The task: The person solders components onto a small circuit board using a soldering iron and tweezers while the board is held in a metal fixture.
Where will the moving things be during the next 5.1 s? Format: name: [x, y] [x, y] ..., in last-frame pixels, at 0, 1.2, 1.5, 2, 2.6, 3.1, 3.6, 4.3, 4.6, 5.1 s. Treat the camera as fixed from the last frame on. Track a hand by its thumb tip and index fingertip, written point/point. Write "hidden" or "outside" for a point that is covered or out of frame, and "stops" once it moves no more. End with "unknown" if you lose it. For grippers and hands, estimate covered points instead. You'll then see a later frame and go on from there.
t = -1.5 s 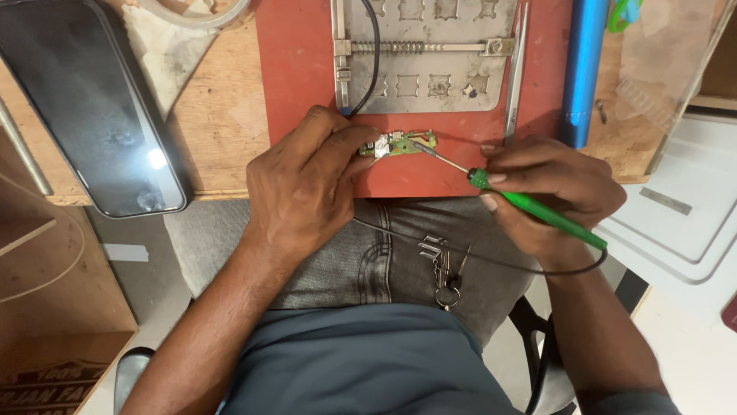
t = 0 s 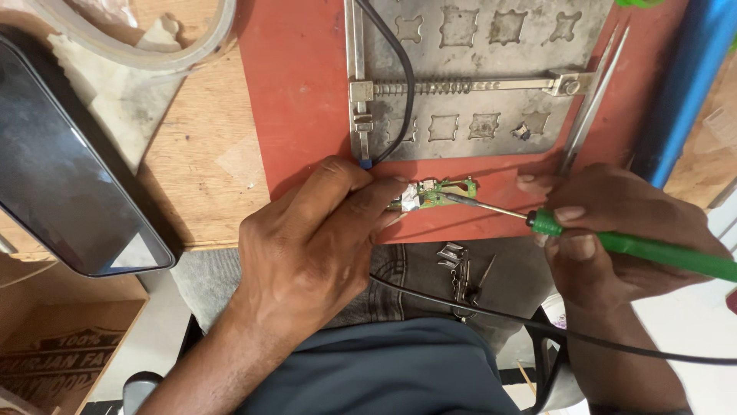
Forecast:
green-handled soldering iron: [599, 240] [617, 247] [704, 283] outside outside outside [646, 231] [630, 229] stops
small green circuit board: [431, 194] [432, 195] [423, 215] [438, 219] [441, 208] [468, 186] [461, 176] stops
left hand: [388, 215]/[393, 177] [385, 213]/[391, 180] [372, 224]/[381, 199] [382, 242]/[395, 200] [392, 230]/[392, 193] [419, 222]/[430, 182] [408, 200]/[424, 163] [412, 204]/[423, 160] [406, 203]/[424, 162] [406, 205]/[421, 161]
right hand: [574, 225]/[588, 207] [584, 236]/[587, 216] [678, 245]/[686, 225] outside outside outside/[731, 205] [625, 222]/[617, 206] [610, 219]/[629, 201] [607, 219]/[631, 200] [605, 222]/[624, 202]

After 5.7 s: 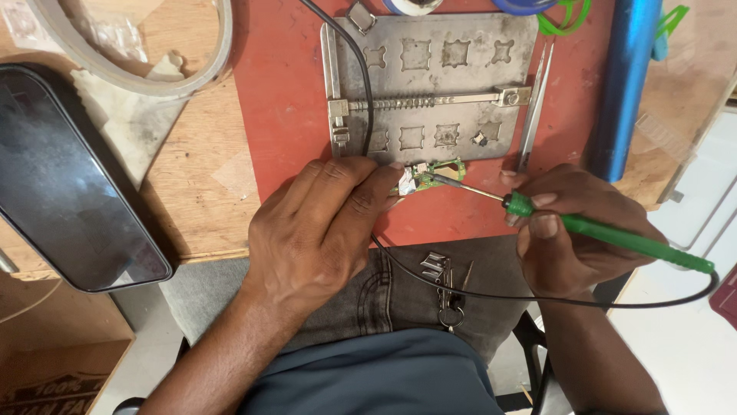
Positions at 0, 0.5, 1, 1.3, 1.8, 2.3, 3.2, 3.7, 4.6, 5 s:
right hand: [541, 211]/[555, 199] [543, 216]/[567, 200] [544, 216]/[559, 198] [542, 217]/[553, 198] [542, 216]/[549, 199] [544, 217]/[562, 199] [542, 215]/[559, 200] [541, 217]/[550, 200] [560, 216]/[555, 200] [541, 222]/[547, 207]

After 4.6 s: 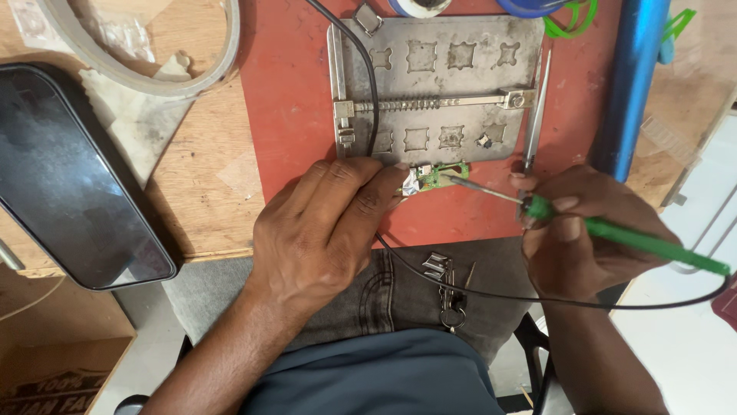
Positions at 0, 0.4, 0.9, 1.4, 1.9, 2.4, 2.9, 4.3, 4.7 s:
green-handled soldering iron: [585, 224] [571, 230] [568, 232] [588, 240] [633, 227] [627, 250] [547, 252] [686, 227] [657, 162]
metal tweezers: [537, 121] [537, 121] [537, 121] [537, 121] [537, 121] [537, 121] [537, 121] [537, 121] [565, 137]
left hand: [385, 197]/[393, 166] [384, 199]/[393, 165] [384, 199]/[393, 165] [388, 197]/[394, 165] [371, 207]/[391, 166] [383, 199]/[397, 164] [383, 203]/[395, 167] [385, 208]/[397, 167] [387, 209]/[397, 171]
right hand: [567, 217]/[561, 201] [547, 223]/[553, 208] [540, 223]/[548, 206] [562, 222]/[560, 215] [615, 199]/[617, 203] [602, 222]/[611, 209] [526, 225]/[547, 225] [594, 218]/[633, 198] [555, 159]/[575, 156]

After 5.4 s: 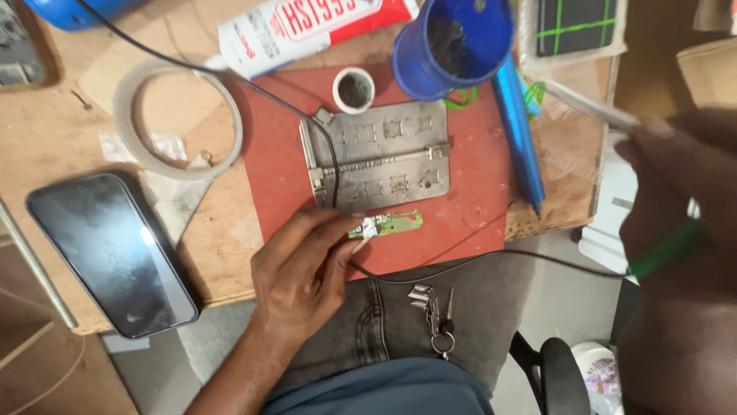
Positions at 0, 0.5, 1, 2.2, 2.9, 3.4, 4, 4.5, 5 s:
green-handled soldering iron: [697, 233] outside outside [554, 190] [556, 183] outside outside outside outside
small green circuit board: [386, 225] [387, 220] [387, 215] [400, 215] [401, 214] [395, 212] [390, 210] [394, 199] [390, 203]
metal tweezers: [605, 112] [487, 10] [494, 8] [464, 217] [468, 212] [541, 8] outside [597, 34] [606, 25]
left hand: [358, 236]/[355, 215] [361, 231]/[356, 214] [363, 232]/[355, 211] [369, 242]/[365, 217] [364, 241]/[361, 216] [366, 235]/[362, 212] [363, 233]/[358, 210] [363, 225]/[358, 196] [363, 228]/[355, 200]
right hand: [637, 162]/[646, 150] [577, 49]/[563, 6] [563, 51]/[561, 30] [492, 212]/[492, 219] [505, 209]/[500, 209] [606, 52]/[592, 35] [576, 28]/[557, 7] [634, 47]/[645, 36] [656, 29]/[666, 23]

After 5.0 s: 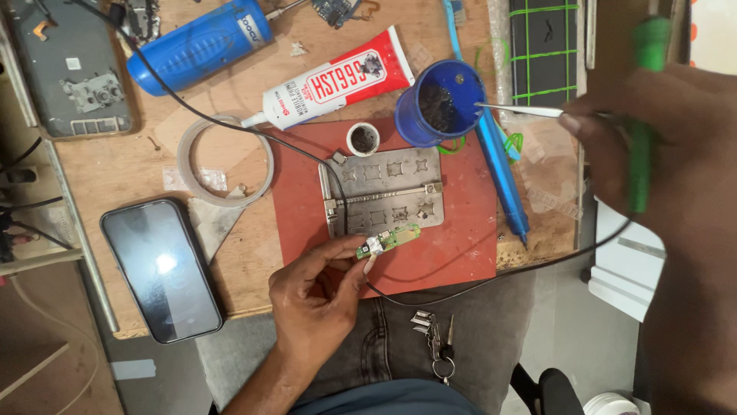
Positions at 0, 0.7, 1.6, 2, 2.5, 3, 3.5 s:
green-handled soldering iron: [649, 52] [651, 122] [508, 213] [510, 213] [504, 211] [508, 209] [515, 215]
metal tweezers: [544, 111] [537, 170] [447, 242] [448, 240] [444, 244] [449, 240] [451, 242]
right hand: [586, 111]/[592, 108] [580, 184]/[579, 179] [474, 244]/[467, 238] [472, 244]/[467, 236] [470, 242]/[466, 235] [481, 238]/[469, 231] [493, 245]/[480, 239]

